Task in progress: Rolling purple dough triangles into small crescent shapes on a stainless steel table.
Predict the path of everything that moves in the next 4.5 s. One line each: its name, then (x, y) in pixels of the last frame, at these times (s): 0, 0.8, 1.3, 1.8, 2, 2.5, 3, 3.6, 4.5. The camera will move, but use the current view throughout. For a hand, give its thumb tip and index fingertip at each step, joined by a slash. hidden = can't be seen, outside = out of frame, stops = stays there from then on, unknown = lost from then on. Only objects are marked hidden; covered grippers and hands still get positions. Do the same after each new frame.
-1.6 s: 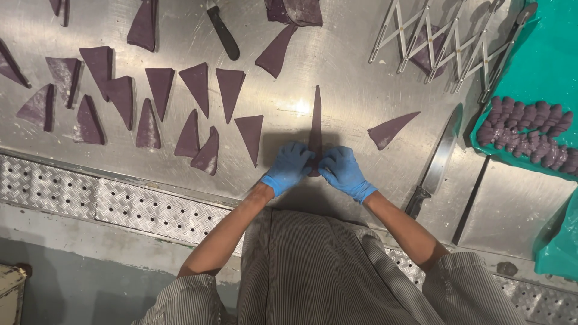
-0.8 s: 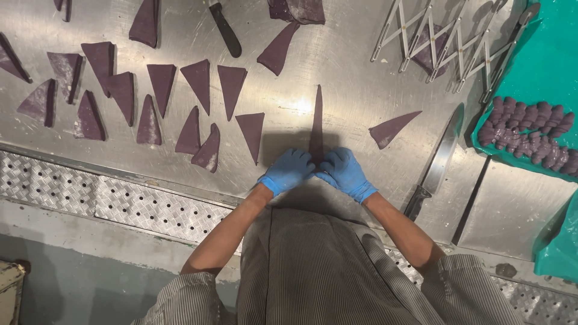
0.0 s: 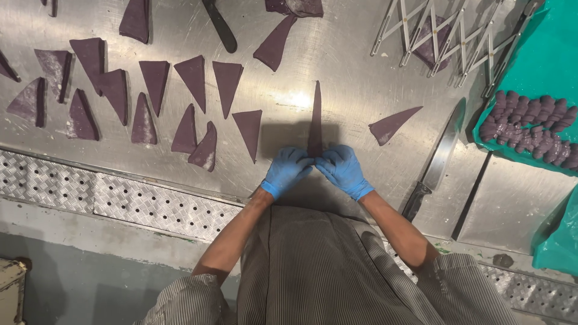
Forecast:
purple dough triangle: (315, 137) (316, 134) (316, 137) (313, 127) (318, 120) (327, 136) (335, 149) stops
left hand: (311, 169)/(311, 159) (311, 158)/(312, 145) (311, 154)/(312, 139) (313, 146)/(321, 125) (311, 131)/(313, 119) (319, 144)/(330, 132) (328, 160)/(339, 144) (328, 159)/(337, 139) (331, 164)/(342, 144)
right hand: (318, 167)/(319, 162) (317, 158)/(318, 146) (316, 153)/(318, 139) (316, 146)/(322, 126) (316, 138)/(326, 103) (329, 149)/(329, 111) (342, 156)/(344, 119) (341, 156)/(343, 120) (347, 155)/(352, 121)

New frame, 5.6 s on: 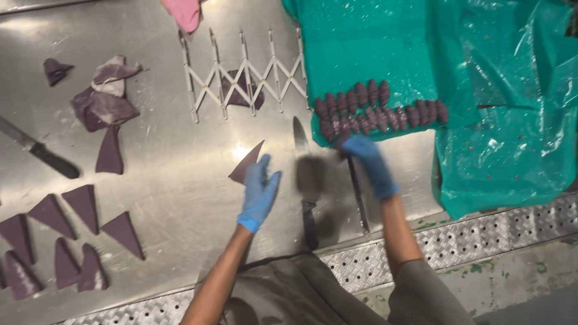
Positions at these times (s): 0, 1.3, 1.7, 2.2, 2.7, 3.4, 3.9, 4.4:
purple dough triangle: (342, 142) (380, 80) stops
purple dough triangle: (246, 166) (239, 202) (208, 213) (204, 204) (198, 189) (196, 174) (197, 192) (202, 197)
left hand: (277, 175)/(267, 156) (238, 212)/(233, 196) (215, 227)/(210, 220) (239, 241)/(218, 217) (241, 241)/(222, 217) (243, 242)/(224, 219) (201, 238)/(195, 220) (201, 232)/(205, 221)
right hand: (347, 144)/(342, 145) (244, 190)/(235, 198) (202, 204)/(197, 205) (198, 198)/(196, 199) (177, 149)/(176, 154) (160, 98)/(159, 105) (214, 217)/(210, 200) (220, 225)/(217, 217)

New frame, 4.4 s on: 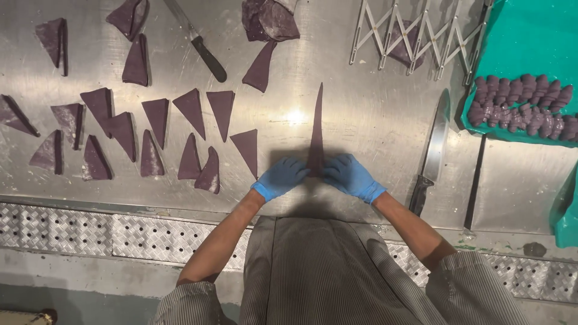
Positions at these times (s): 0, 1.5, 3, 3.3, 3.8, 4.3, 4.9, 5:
purple dough triangle: (316, 146) (318, 147) (315, 138) (315, 140) (319, 131) (318, 136) (323, 145) (322, 144)
left hand: (299, 178)/(306, 170) (314, 176)/(312, 168) (312, 160)/(311, 147) (313, 157)/(312, 143) (319, 143)/(324, 124) (310, 136)/(318, 130) (316, 150)/(324, 136) (318, 151)/(325, 137)
right hand: (325, 179)/(325, 171) (320, 176)/(326, 170) (319, 160)/(319, 146) (319, 157)/(320, 142) (324, 146)/(328, 124) (323, 139)/(317, 116) (330, 150)/(324, 120) (329, 151)/(323, 121)

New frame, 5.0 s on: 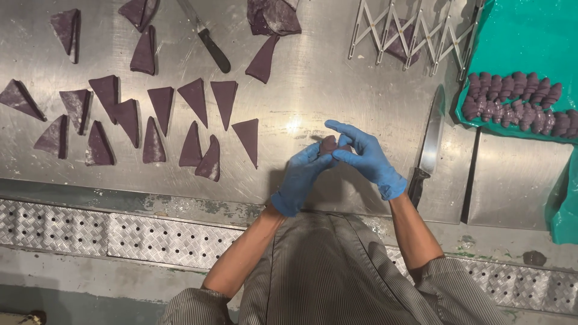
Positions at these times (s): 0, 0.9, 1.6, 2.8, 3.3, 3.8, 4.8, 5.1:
purple dough triangle: (330, 147) (333, 152) (367, 148) (489, 136) outside (577, 110) hidden hidden
purple dough triangle: (247, 136) (247, 136) (247, 136) (247, 136) (247, 136) (247, 136) (244, 149) (245, 168)
left hand: (326, 155)/(333, 141) (327, 159)/(336, 144) (346, 160)/(355, 144) (406, 144)/(411, 126) (391, 143)/(388, 130) (273, 152)/(266, 144) (246, 147)/(245, 142) (250, 172)/(255, 168)
right hand: (336, 155)/(331, 124) (343, 157)/(340, 127) (364, 156)/(362, 126) (415, 148)/(404, 137) (556, 122)/(554, 125) (556, 113)/(561, 120) (348, 163)/(350, 151) (283, 174)/(272, 188)

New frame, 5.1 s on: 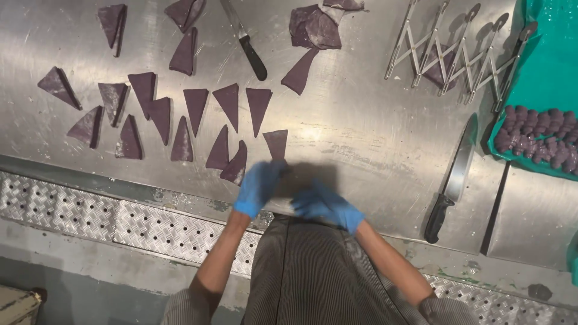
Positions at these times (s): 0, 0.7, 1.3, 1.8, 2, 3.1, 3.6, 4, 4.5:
purple dough triangle: (284, 169) (341, 159) (334, 157) (333, 139) (332, 132) (334, 147) (331, 153) stops
left hand: (282, 174)/(287, 171) (328, 176)/(335, 172) (345, 207)/(339, 174) (346, 211)/(339, 178) (345, 212)/(338, 180) (309, 179)/(318, 169) (315, 177)/(316, 173) (325, 169)/(326, 156) (309, 183)/(319, 170)
right hand: (312, 181)/(298, 194) (342, 152)/(331, 150) (332, 149)/(325, 150) (336, 97)/(328, 101) (335, 78)/(328, 82) (352, 169)/(351, 159) (340, 182)/(338, 175) (335, 176)/(336, 169) (341, 185)/(340, 173)

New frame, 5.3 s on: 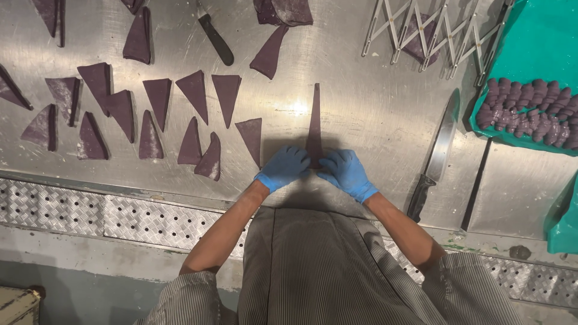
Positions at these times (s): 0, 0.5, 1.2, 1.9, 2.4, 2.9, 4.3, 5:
purple dough triangle: (314, 141) (314, 140) (314, 137) (314, 135) (314, 136) (314, 133) (325, 125) (333, 140)
left hand: (308, 172)/(305, 162) (309, 170)/(305, 164) (310, 154)/(308, 136) (310, 161)/(309, 150) (309, 156)/(308, 144) (309, 150)/(308, 135) (320, 134)/(328, 123) (330, 145)/(338, 128)
right hand: (319, 175)/(322, 160) (317, 168)/(325, 161) (316, 164)/(322, 150) (319, 160)/(317, 148) (317, 157)/(318, 143) (315, 149)/(317, 133) (327, 137)/(325, 104) (342, 145)/(344, 110)

